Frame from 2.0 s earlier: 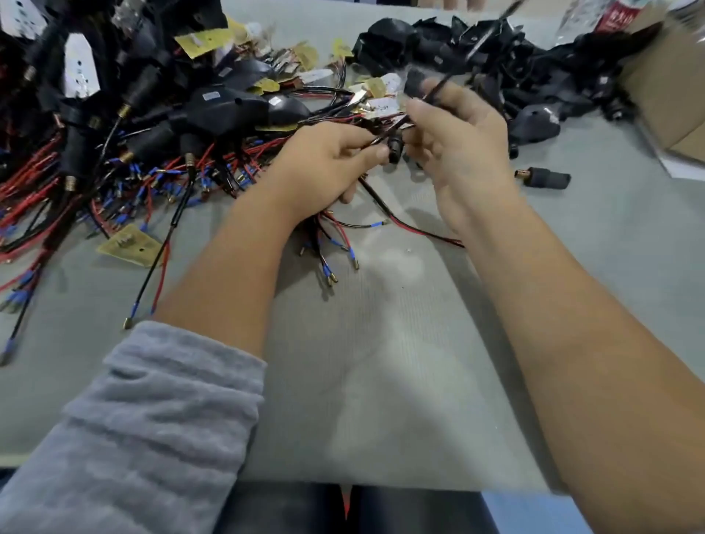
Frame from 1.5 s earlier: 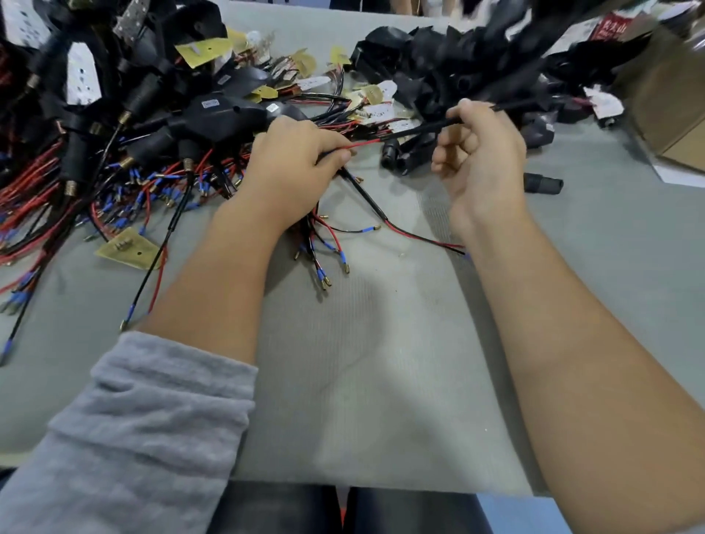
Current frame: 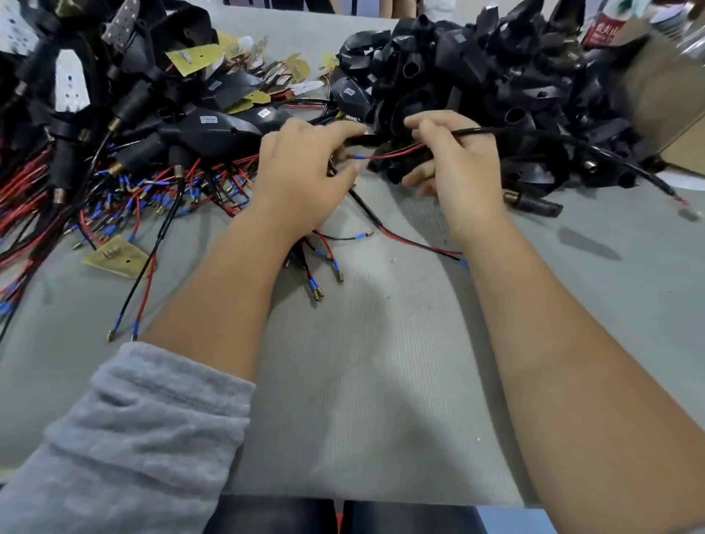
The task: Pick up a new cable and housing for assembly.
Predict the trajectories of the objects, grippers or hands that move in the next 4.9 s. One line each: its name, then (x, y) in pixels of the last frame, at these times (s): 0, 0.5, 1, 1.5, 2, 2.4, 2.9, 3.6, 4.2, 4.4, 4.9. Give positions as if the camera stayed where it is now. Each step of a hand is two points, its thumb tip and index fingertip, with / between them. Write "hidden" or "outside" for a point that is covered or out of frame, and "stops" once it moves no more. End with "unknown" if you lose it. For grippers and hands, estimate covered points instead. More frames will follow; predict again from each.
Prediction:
black cable with LED board: (518, 132) (507, 179) (516, 177) (539, 170) (567, 135) (538, 149) (536, 149) (528, 151) (592, 137) (648, 135) (664, 139)
black plastic lamp housing: hidden (373, 160) (373, 160) (365, 152) (350, 122) (374, 131) (381, 137) (387, 119) (476, 89) (562, 76) (588, 62)
left hand: (357, 154)/(366, 121) (344, 136)/(354, 120) (366, 168)/(351, 117) (378, 167)/(365, 160) (325, 147)/(339, 136) (348, 162)/(344, 107) (354, 160)/(359, 116) (364, 147)/(360, 110) (444, 175)/(456, 111) (476, 213)/(516, 154) (499, 229)/(514, 200)
right hand: (423, 130)/(402, 128) (408, 121)/(388, 158) (423, 114)/(394, 142) (453, 106)/(424, 110) (490, 84)/(445, 111) (426, 114)/(414, 122) (424, 116)/(411, 127) (397, 134)/(402, 129) (483, 82)/(487, 82) (571, 64)/(573, 61) (595, 58)/(588, 57)

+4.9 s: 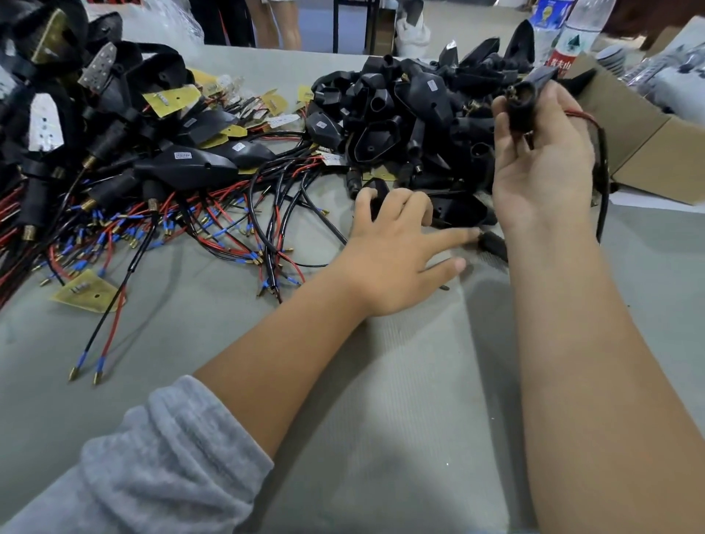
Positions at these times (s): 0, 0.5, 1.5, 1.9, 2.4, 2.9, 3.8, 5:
black cable with LED board: (604, 165) (502, 172) (465, 134) (444, 138) (404, 148) (383, 155) (264, 146) (236, 135)
black plastic lamp housing: (527, 99) (374, 139) (409, 144) (392, 146) (355, 154) (344, 157) (306, 144) (305, 153)
left hand: (463, 250)/(477, 223) (332, 168)/(343, 155) (293, 143)/(295, 151) (328, 146)/(332, 154) (319, 143)/(337, 128) (295, 142)/(313, 143) (239, 144)/(263, 139) (244, 133)/(262, 139)
right hand: (536, 95)/(529, 93) (381, 140)/(380, 141) (424, 122)/(408, 135) (423, 126)/(401, 137) (375, 143)/(362, 155) (385, 143)/(366, 158) (418, 166)/(425, 138) (392, 170)/(400, 153)

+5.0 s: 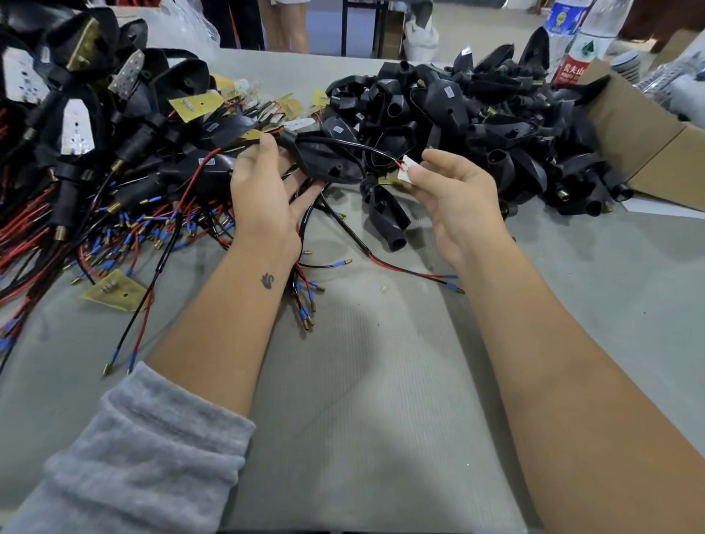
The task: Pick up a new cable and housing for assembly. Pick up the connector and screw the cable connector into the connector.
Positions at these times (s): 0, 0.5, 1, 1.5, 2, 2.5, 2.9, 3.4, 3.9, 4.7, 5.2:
black cable with LED board: (259, 141) (251, 143) (230, 141) (222, 136) (215, 133) (213, 130) (271, 138) (325, 170) (302, 160) (315, 180) (303, 237)
black plastic lamp housing: (325, 159) (325, 169) (361, 179) (358, 179) (355, 179) (353, 183) (345, 236) (420, 279) (378, 299) (415, 299) (403, 317)
left hand: (267, 139)/(283, 145) (266, 140)/(278, 155) (331, 150)/(348, 156) (330, 152)/(351, 151) (324, 147)/(346, 153) (302, 141)/(335, 153) (360, 164)/(373, 205) (366, 212)/(376, 226) (304, 190)/(330, 185) (254, 139)/(279, 144) (280, 172)/(296, 160)
right hand: (410, 176)/(418, 159) (409, 180)/(411, 170) (384, 176)/(387, 167) (382, 178)/(380, 169) (380, 175)/(381, 165) (362, 178)/(371, 176) (396, 143)/(359, 181) (366, 185)/(361, 197) (342, 188)/(333, 207) (357, 210)/(362, 230) (367, 201)/(366, 218)

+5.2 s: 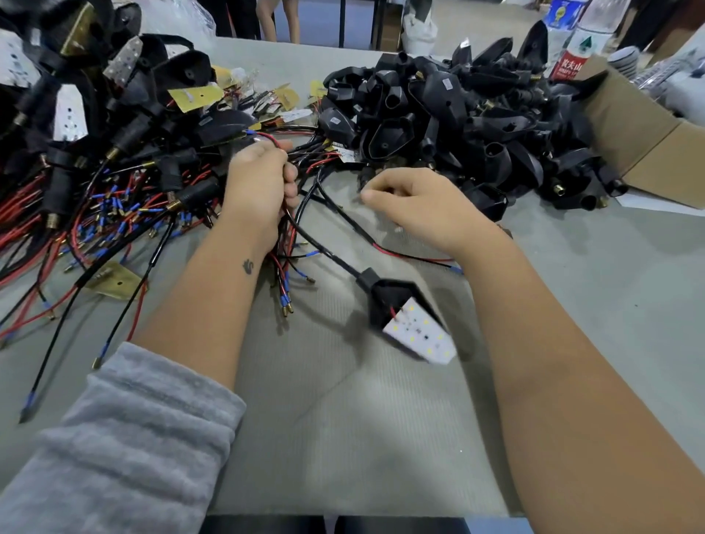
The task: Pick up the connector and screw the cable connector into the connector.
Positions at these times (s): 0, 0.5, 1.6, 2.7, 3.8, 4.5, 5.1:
black cable with LED board: (300, 228) (291, 254) (304, 292) (302, 276) (303, 276) (306, 263) (317, 252)
black plastic lamp housing: (399, 308) (368, 341) (367, 350) stops
black connector with brass thread: hidden hidden (398, 156) (383, 160) (372, 168) (354, 177) (368, 178)
left hand: (276, 161)/(293, 150) (295, 172)/(314, 159) (346, 180)/(356, 181) (345, 163)/(349, 169) (324, 184)/(344, 172) (327, 190)/(336, 166) (318, 138)/(332, 141)
right hand: (363, 192)/(363, 209) (382, 185)/(394, 183) (388, 166)/(383, 160) (372, 168)/(369, 169) (361, 178)/(361, 166) (365, 169)/(353, 166) (398, 156)/(370, 155)

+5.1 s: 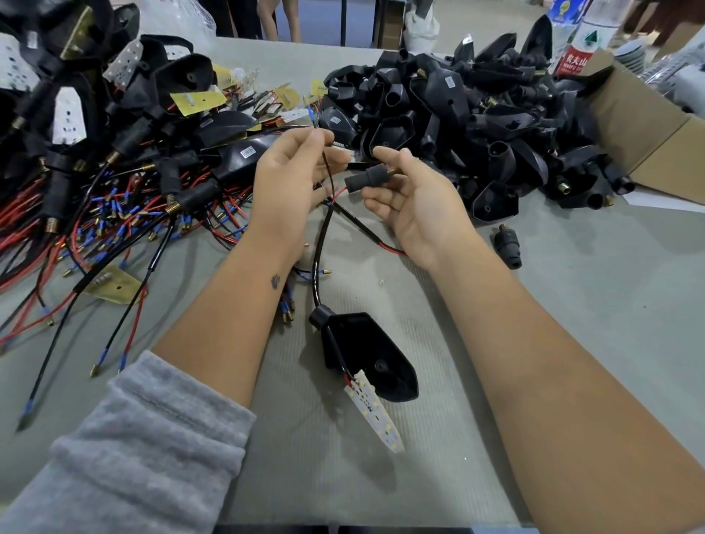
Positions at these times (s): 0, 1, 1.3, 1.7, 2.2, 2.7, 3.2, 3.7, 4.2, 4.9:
black cable with LED board: (318, 253) (342, 247) (346, 247) (343, 248) (338, 250) (341, 251) (346, 249) (345, 250) (346, 252) (335, 251)
black plastic lamp housing: (368, 355) (369, 356) (368, 357) (367, 356) (365, 360) (365, 361) (361, 363) (359, 362) stops
black connector with brass thread: (369, 178) (390, 167) (393, 162) (392, 169) (382, 170) (382, 171) (381, 172) (379, 167) (377, 170) (380, 162)
left hand: (318, 138)/(332, 141) (353, 158)/(359, 161) (359, 169)/(364, 174) (358, 178)/(362, 184) (353, 174)/(356, 185) (352, 171)/(359, 173) (348, 170)/(357, 175) (340, 167)/(346, 169) (350, 170)/(358, 174) (345, 167)/(349, 167)
right hand: (399, 155)/(371, 155) (424, 152)/(393, 152) (426, 149)/(395, 147) (425, 149)/(392, 149) (414, 146)/(381, 151) (414, 151)/(383, 158) (412, 151)/(383, 159) (386, 166)/(382, 155) (384, 164)/(384, 166) (380, 159)/(383, 161)

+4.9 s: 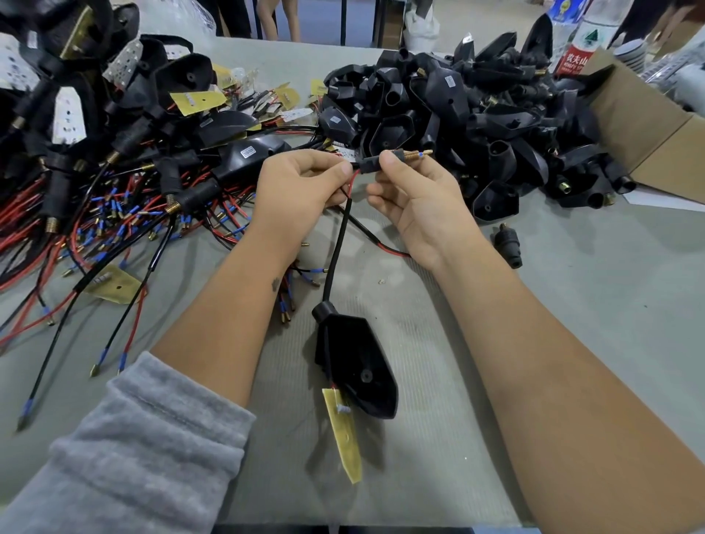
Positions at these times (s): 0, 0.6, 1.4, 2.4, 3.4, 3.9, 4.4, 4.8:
black connector with brass thread: (381, 162) (381, 168) (381, 167) (389, 166) (398, 171) (394, 170) (394, 161) (396, 160)
left hand: (346, 167)/(349, 168) (351, 175)/(357, 176) (349, 169)/(354, 172) (351, 173)/(355, 174) (362, 171)/(365, 170) (358, 176)/(364, 177) (354, 172)/(358, 173) (370, 180)/(373, 180)
right hand: (381, 159)/(384, 161) (376, 161)/(389, 172) (372, 163)/(381, 173) (372, 162)/(379, 167) (390, 145)/(384, 172) (372, 159)/(379, 172) (387, 162)/(386, 157) (388, 157)/(387, 164)

